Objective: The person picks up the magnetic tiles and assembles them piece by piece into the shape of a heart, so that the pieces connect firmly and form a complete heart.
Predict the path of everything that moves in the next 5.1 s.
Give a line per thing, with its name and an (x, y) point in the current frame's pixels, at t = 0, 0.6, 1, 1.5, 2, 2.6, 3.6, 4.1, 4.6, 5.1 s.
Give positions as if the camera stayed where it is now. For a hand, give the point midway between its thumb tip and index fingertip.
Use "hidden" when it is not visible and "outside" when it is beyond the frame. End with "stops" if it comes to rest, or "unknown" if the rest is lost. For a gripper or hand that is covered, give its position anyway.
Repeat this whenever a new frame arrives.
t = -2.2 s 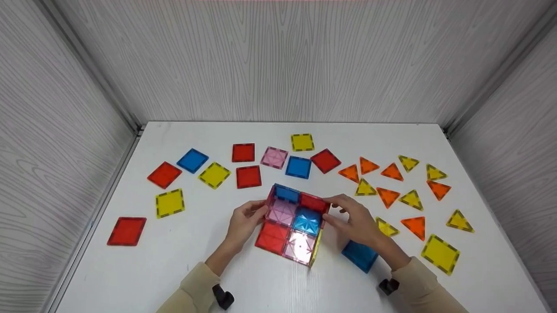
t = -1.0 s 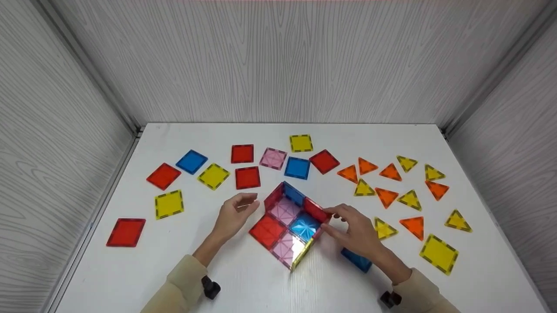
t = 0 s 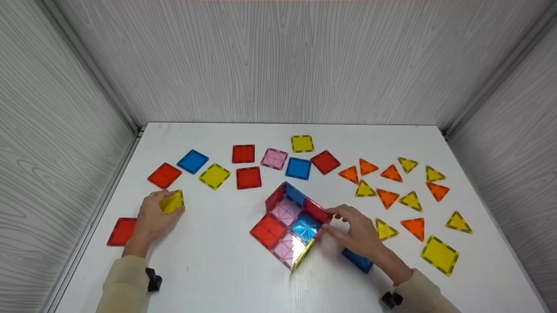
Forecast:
yellow square tile: (171, 203) (175, 205) (179, 207) (188, 207) (215, 208) (238, 216) (257, 218) (257, 216) (257, 216) (261, 210)
left hand: (176, 196) (180, 200) (182, 204) (194, 200) (218, 200) (243, 204) (260, 207) (258, 206) (250, 215) (252, 206)

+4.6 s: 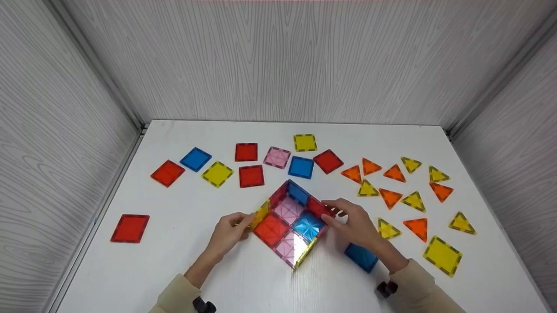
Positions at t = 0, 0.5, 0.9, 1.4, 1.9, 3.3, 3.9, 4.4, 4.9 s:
yellow square tile: (259, 215) (263, 209) (271, 200) stops
red square tile: (130, 228) (130, 228) (130, 228) (130, 228) (130, 228) (134, 225) (151, 217) (187, 209) (225, 213)
left hand: (253, 213) (254, 204) (260, 192) (262, 189) (250, 190) (138, 217) (156, 210) (191, 199) (224, 199)
right hand: (318, 207) (319, 214) (318, 225) (316, 224) (312, 226) stops

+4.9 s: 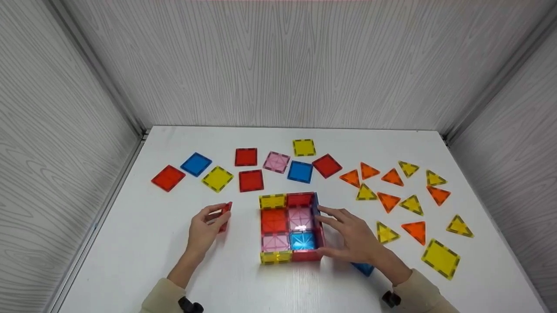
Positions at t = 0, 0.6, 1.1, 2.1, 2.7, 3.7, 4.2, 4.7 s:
red square tile: (225, 217) (259, 217) (260, 214) stops
yellow square tile: (218, 179) (218, 179) (218, 179) (218, 179) (218, 178) (221, 178) (232, 195) (246, 225)
left hand: (224, 203) (255, 203) (257, 199) (226, 183) (213, 168) (220, 173) (229, 185) (245, 212)

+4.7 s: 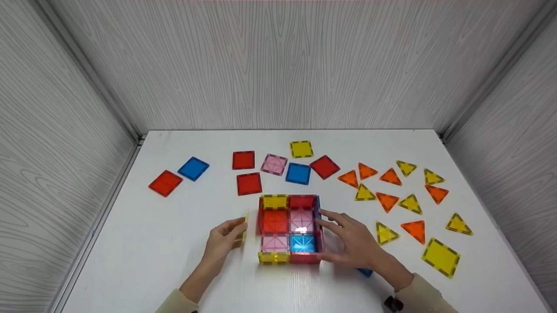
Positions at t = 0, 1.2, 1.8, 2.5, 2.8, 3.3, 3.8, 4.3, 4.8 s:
yellow square tile: (245, 229) (259, 242) stops
red square tile: (249, 183) (249, 183) (249, 183) (249, 183) (250, 183) (247, 187) (242, 179) (267, 193) (273, 210)
left hand: (244, 216) (256, 227) (238, 197) (247, 179) (249, 182) (246, 185) (242, 177) (266, 193) (275, 208)

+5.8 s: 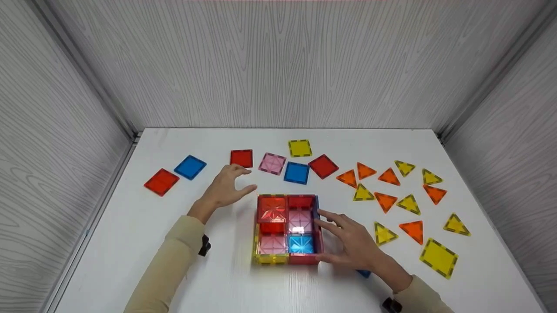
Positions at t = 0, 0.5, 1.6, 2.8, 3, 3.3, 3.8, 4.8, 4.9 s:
red square tile: (241, 158) (241, 158) (238, 168) (272, 179) (288, 189) (300, 201) (302, 209) stops
left hand: (251, 176) (242, 164) (239, 166) (272, 178) (288, 189) (300, 200) (303, 208) stops

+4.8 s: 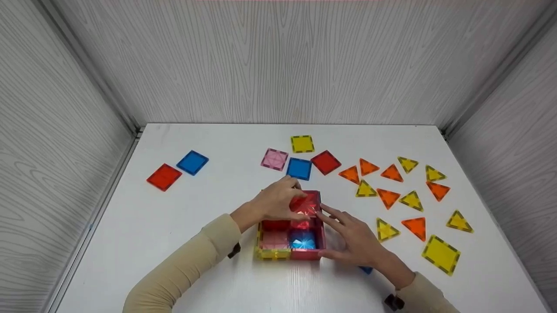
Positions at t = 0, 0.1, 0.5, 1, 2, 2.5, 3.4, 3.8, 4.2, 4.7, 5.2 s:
red square tile: (164, 177) (164, 177) (164, 177) (164, 177) (166, 177) (165, 178) (220, 182) (246, 203) (266, 226) (272, 234) (273, 233)
left hand: (304, 204) (303, 203) (258, 178) (187, 171) (162, 177) (163, 177) (216, 184) (245, 204) (264, 224) (272, 234) (272, 236)

